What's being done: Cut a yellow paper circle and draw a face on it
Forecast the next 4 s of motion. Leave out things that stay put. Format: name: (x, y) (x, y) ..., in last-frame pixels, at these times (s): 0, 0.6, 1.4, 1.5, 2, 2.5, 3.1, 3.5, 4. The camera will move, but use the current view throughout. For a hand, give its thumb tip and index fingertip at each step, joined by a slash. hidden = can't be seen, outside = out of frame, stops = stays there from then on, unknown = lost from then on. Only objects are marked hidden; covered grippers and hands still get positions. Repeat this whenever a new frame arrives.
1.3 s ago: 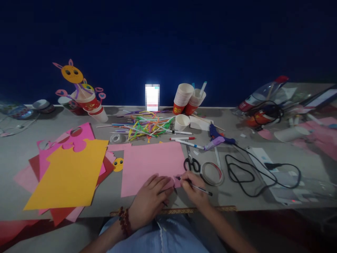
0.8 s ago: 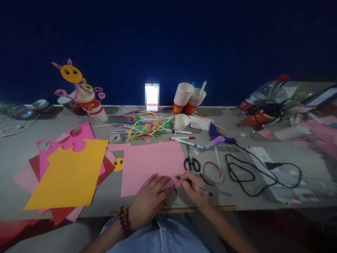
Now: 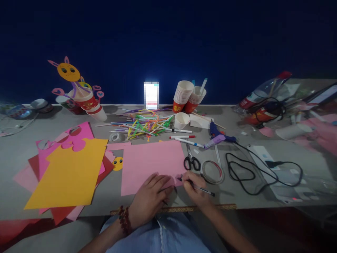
right hand: (186, 179)/(185, 186) (186, 181)/(187, 189) (185, 184)/(188, 192) (185, 183)/(188, 192) (189, 177)/(189, 183) (187, 177)/(187, 183) (187, 178)/(187, 184) (188, 180)/(187, 186) (188, 181)/(190, 190)

